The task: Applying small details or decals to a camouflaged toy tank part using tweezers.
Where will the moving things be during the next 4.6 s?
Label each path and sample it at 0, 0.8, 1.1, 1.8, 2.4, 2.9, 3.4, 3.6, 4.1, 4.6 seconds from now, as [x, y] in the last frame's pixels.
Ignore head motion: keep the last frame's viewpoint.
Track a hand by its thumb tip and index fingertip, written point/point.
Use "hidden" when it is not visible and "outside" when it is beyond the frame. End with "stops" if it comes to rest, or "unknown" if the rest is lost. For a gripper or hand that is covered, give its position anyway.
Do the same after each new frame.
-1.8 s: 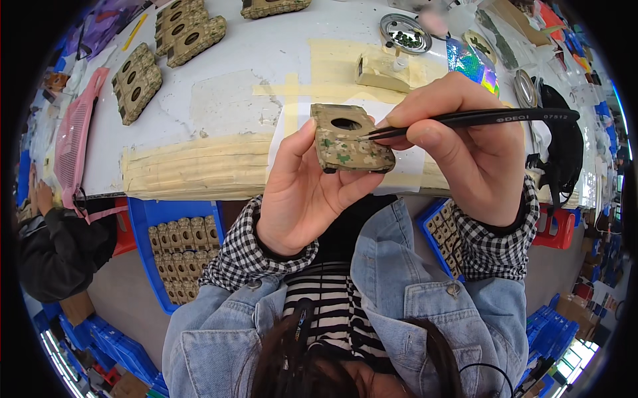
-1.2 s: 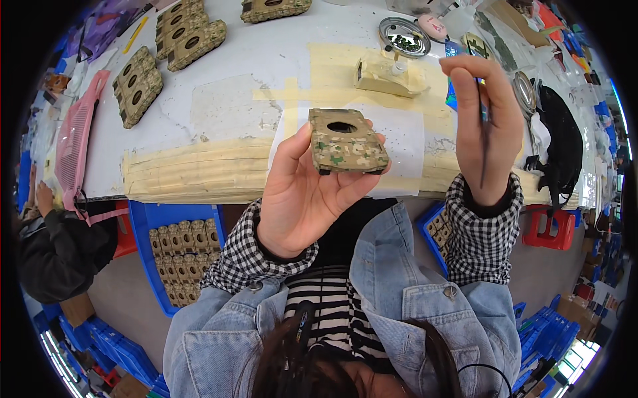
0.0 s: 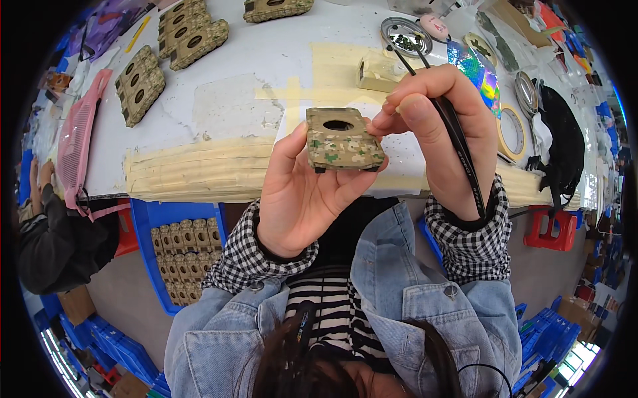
camouflage toy tank hull: [342, 138] [342, 138] [342, 138] [331, 140] [332, 141] [331, 140] [332, 139] [332, 139] [355, 163] [356, 183]
black tweezers: [451, 124] [450, 123] [455, 116] [446, 97] [463, 154] [447, 186] [446, 187] [451, 185] [448, 197] [443, 197]
thin glue applicator with taped handle: [392, 114] [389, 112] [395, 107] [398, 56] stops
left hand: [289, 124]/[356, 117] [288, 123]/[356, 116] [289, 123]/[356, 116] [284, 127]/[351, 118] [286, 127]/[353, 119] [286, 126]/[354, 117] [288, 120]/[356, 116] [289, 121]/[356, 116] [313, 132]/[368, 117] [311, 152]/[376, 126]
right hand: [410, 102]/[399, 101] [407, 94]/[395, 100] [418, 79]/[398, 91] [419, 56]/[420, 39] [433, 154]/[427, 145] [414, 177]/[419, 162] [413, 179]/[417, 164] [417, 177]/[423, 161] [418, 187]/[429, 161] [410, 184]/[428, 159]

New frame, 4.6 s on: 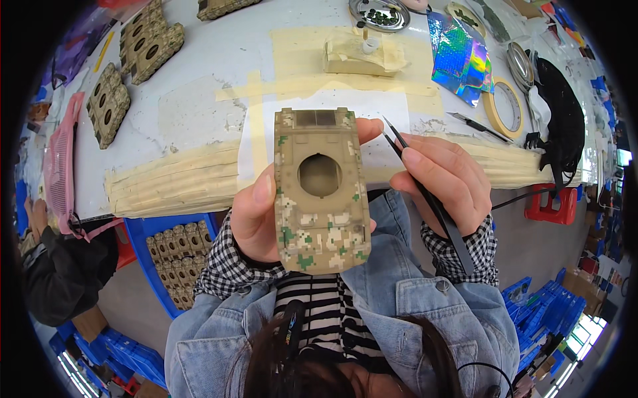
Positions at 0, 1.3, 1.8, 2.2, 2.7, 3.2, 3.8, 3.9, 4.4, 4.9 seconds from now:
camouflage toy tank hull: [321, 189] [327, 201] [324, 200] [321, 197] [319, 187] [309, 148] stops
black tweezers: [429, 193] [457, 101] [454, 99] [453, 96] [452, 92] [454, 117] [443, 115] stops
left hand: [255, 166]/[345, 116] [275, 196]/[347, 138] [266, 195]/[348, 147] [266, 191]/[349, 139] [259, 169]/[348, 116] [245, 133]/[317, 108] stops
right hand: [391, 178]/[408, 151] [449, 95]/[421, 109] [443, 92]/[418, 109] unknown

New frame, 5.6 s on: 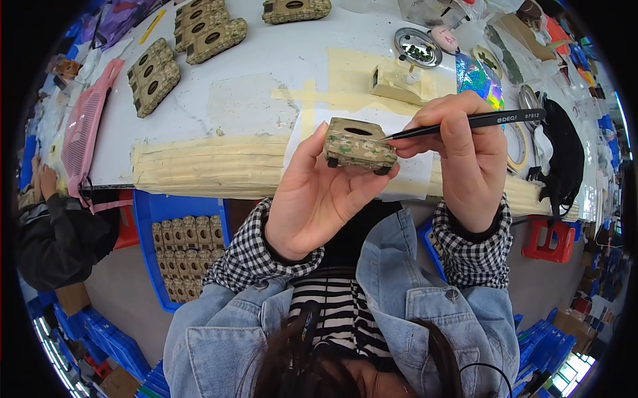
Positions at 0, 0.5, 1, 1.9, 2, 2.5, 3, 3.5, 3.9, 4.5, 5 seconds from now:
camouflage toy tank hull: [358, 142] [358, 142] [336, 142] [339, 137] [340, 136] [342, 140] [351, 147] [351, 147] [351, 147] [309, 138] [282, 128]
black tweezers: [466, 122] [467, 123] [499, 138] [456, 100] [447, 94] [491, 110] [457, 131] [456, 131] [462, 123] [454, 97] [452, 149]
thin glue applicator with taped handle: [412, 69] [412, 69] [412, 69] [412, 69] [417, 65] [448, 65] [413, 120] [410, 122] [418, 113] [422, 69] [412, 70]
left hand: [313, 126]/[376, 127] [314, 127]/[375, 128] [304, 138]/[322, 94] [290, 127]/[338, 95] [295, 124]/[347, 97] [303, 123]/[364, 113] [311, 127]/[378, 124] unknown
right hand: [456, 115]/[427, 117] [468, 109]/[436, 109] [495, 111]/[479, 111] [431, 79]/[437, 66] [423, 74]/[431, 64] [457, 72]/[463, 66] [425, 113]/[410, 107] [421, 113]/[408, 107] [438, 99]/[419, 96] [432, 70]/[439, 65] [424, 138]/[426, 115]

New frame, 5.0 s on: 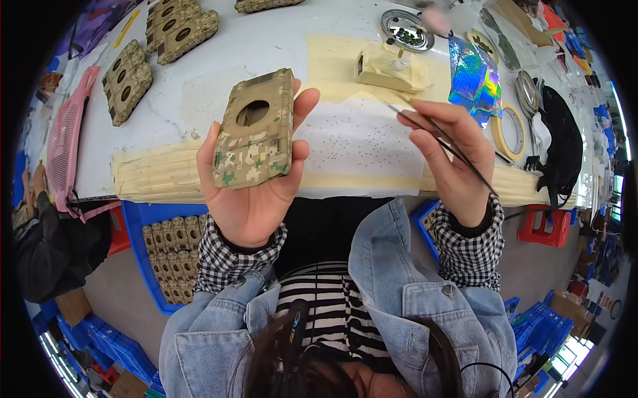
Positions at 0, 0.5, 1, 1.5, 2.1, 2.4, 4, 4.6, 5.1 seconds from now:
camouflage toy tank hull: [255, 127] [260, 129] [261, 129] [262, 129] [274, 124] [293, 132] hidden [313, 141] [314, 141]
black tweezers: [447, 142] [422, 124] [419, 121] [419, 121] [444, 114] [466, 109] [440, 108] stops
right hand: [415, 131]/[417, 105] [390, 125]/[383, 118] [388, 123]/[381, 116] [389, 124]/[381, 116] [412, 112]/[401, 105] [439, 103]/[411, 95] [400, 110]/[361, 120] stops

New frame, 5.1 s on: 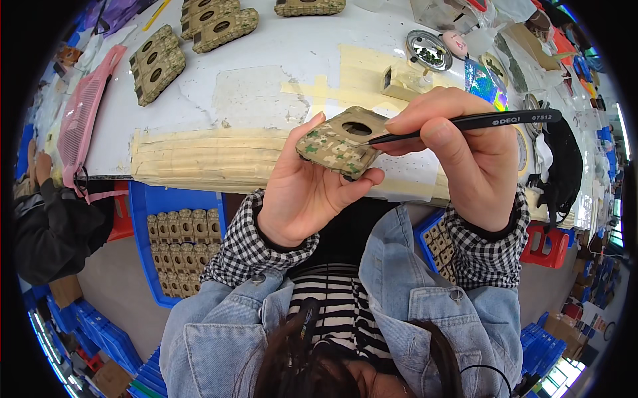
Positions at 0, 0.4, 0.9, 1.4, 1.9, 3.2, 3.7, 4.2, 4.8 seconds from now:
camouflage toy tank hull: [346, 141] [346, 141] [346, 141] [346, 141] [346, 138] [345, 138] [349, 140] [337, 122] [340, 120]
black tweezers: [464, 122] [462, 123] [463, 122] [462, 121] [469, 120] [453, 211] [453, 215] [502, 176] [487, 169]
right hand: [437, 122]/[401, 125] [433, 123]/[398, 125] [438, 120]/[400, 123] [436, 119]/[401, 124] [472, 116]/[421, 103] [438, 235]/[419, 188] [426, 237]/[413, 191] [516, 199]/[484, 149] [483, 159]/[464, 147]

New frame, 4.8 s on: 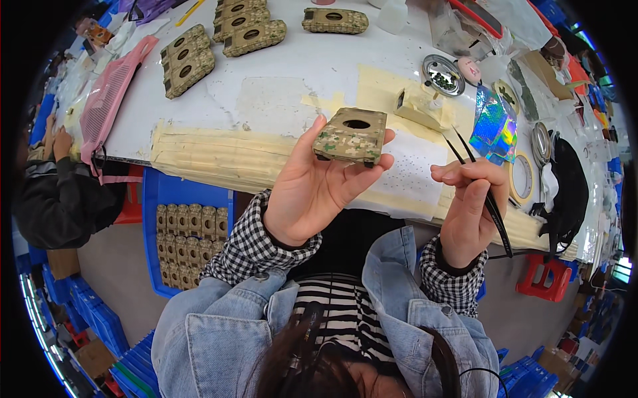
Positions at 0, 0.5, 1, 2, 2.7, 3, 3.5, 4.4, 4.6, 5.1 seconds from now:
camouflage toy tank hull: [352, 135] [354, 134] [217, 118] [207, 103] stops
black tweezers: [485, 191] [482, 190] [498, 189] [499, 190] [499, 197] [438, 200] [488, 182] [511, 174] [477, 175] [472, 178]
thin glue applicator with taped handle: [437, 97] [437, 97] [437, 97] [437, 97] [437, 97] [437, 97] [437, 97] [458, 144] [433, 159] [429, 161]
camouflage toy tank hull: [189, 73] [189, 73] [189, 73] [191, 72] [153, 95] [347, 190] [356, 155] [384, 165] stops
left hand: [315, 116]/[374, 120] [313, 116]/[371, 116] [223, 128]/[194, 96] [180, 94]/[175, 77] [163, 120]/[125, 88] [322, 216]/[321, 125] [300, 149]/[352, 121] [344, 142]/[386, 135] [342, 148]/[388, 139] [342, 147]/[388, 140]
right hand: [482, 181]/[465, 169] [473, 177]/[458, 168] [496, 177]/[479, 167] [498, 178]/[484, 168] [490, 185]/[476, 177] [376, 238]/[422, 196] [445, 169]/[466, 156] [482, 142]/[477, 132] [445, 157]/[441, 144] [438, 156]/[435, 149]

